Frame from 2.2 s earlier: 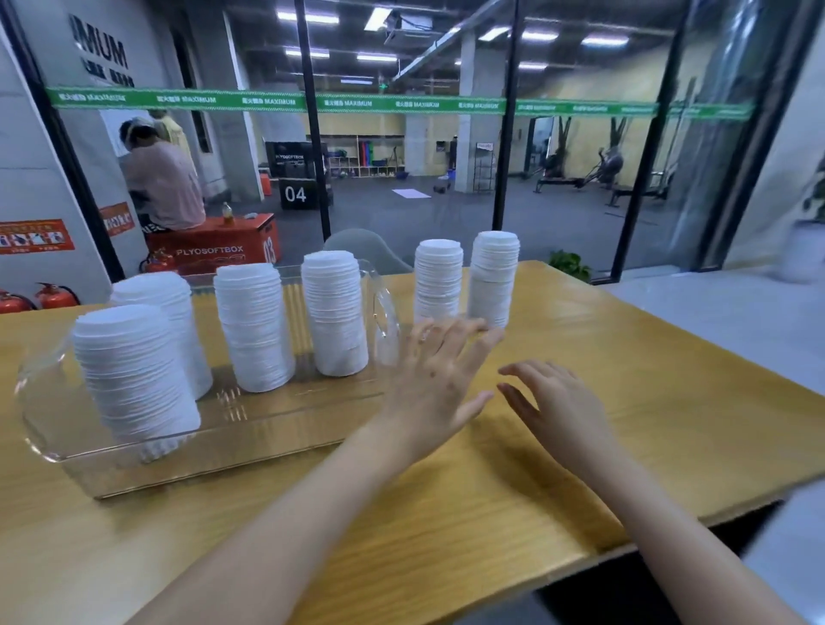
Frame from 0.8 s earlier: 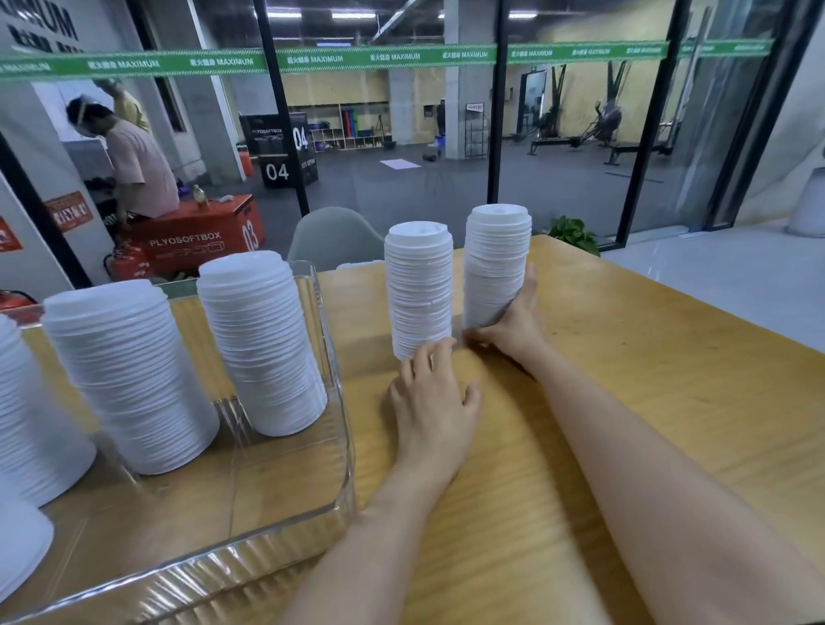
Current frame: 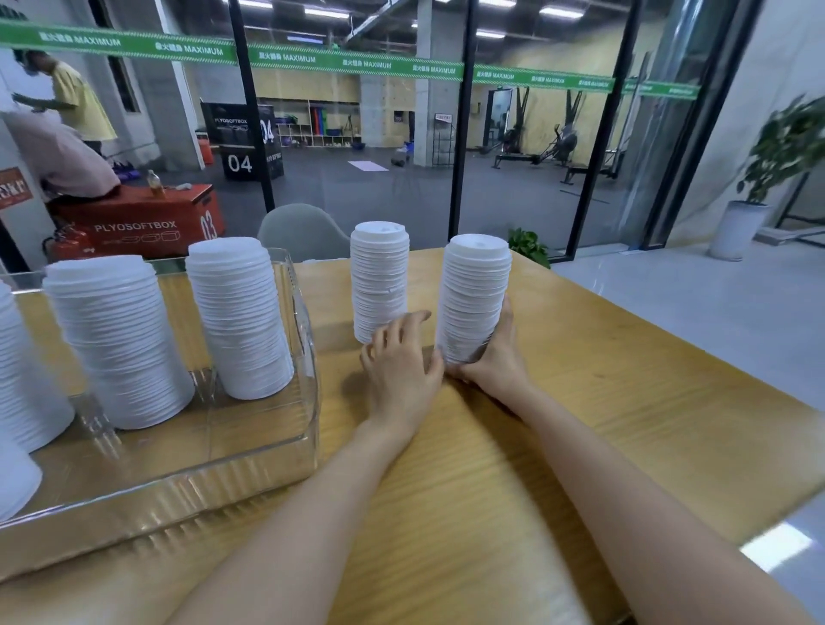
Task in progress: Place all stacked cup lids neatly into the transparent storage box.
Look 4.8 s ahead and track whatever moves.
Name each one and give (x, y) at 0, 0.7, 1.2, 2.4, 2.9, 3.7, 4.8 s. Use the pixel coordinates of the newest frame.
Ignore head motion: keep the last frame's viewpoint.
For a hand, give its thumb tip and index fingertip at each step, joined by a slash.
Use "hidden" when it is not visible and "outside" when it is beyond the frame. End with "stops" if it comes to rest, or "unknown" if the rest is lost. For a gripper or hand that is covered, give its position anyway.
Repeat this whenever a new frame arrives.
stack of white cup lids: (470, 299) (479, 421) (83, 375) (80, 410) (82, 403) stops
left hand: (436, 351)/(427, 316) (496, 347)/(488, 274) (74, 265)/(89, 146) (69, 372)/(71, 307) (128, 414)/(81, 308) (117, 392)/(38, 295) (413, 406)/(423, 354)
right hand: (435, 369)/(497, 291) (422, 508)/(523, 341) (79, 520)/(248, 273) (128, 465)/(160, 358) (147, 463)/(209, 450) (159, 468)/(209, 450) (453, 420)/(448, 389)

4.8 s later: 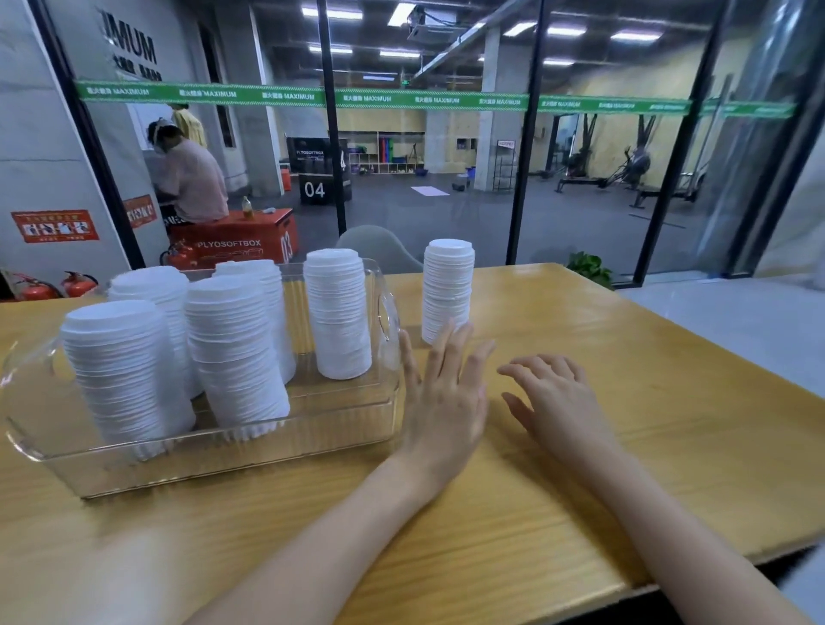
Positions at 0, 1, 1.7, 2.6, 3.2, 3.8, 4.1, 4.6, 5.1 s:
stack of white cup lids: (446, 291) (450, 289) (462, 295) (513, 377) (332, 305) (323, 336) (330, 352) (337, 357) (337, 357)
left hand: (477, 384)/(488, 344) (456, 356)/(435, 326) (458, 352)/(437, 324) (531, 322)/(524, 300) (335, 231)/(334, 203) (333, 283)/(333, 254) (337, 329)/(332, 270) (347, 365)/(341, 294) (231, 427)/(241, 397)
right hand: (509, 409)/(506, 381) (431, 343)/(465, 285) (441, 347)/(477, 279) (493, 448)/(523, 360) (308, 396)/(384, 271) (312, 388)/(354, 283) (352, 383)/(345, 348) (364, 426)/(355, 402) (363, 439)/(354, 389)

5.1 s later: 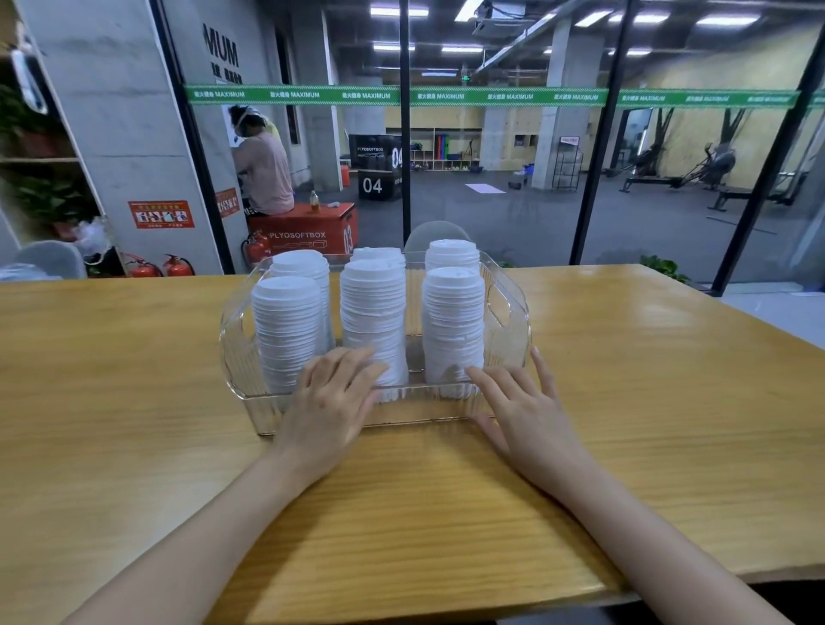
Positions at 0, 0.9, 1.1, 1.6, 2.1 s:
left hand: (373, 390)/(379, 365) (348, 256)/(352, 262) (351, 215)/(349, 245) (347, 198)/(349, 205) (342, 259)/(343, 255)
right hand: (477, 413)/(474, 367) (363, 267)/(370, 255) (341, 207)/(357, 241) (361, 196)/(363, 204) (363, 266)/(364, 250)

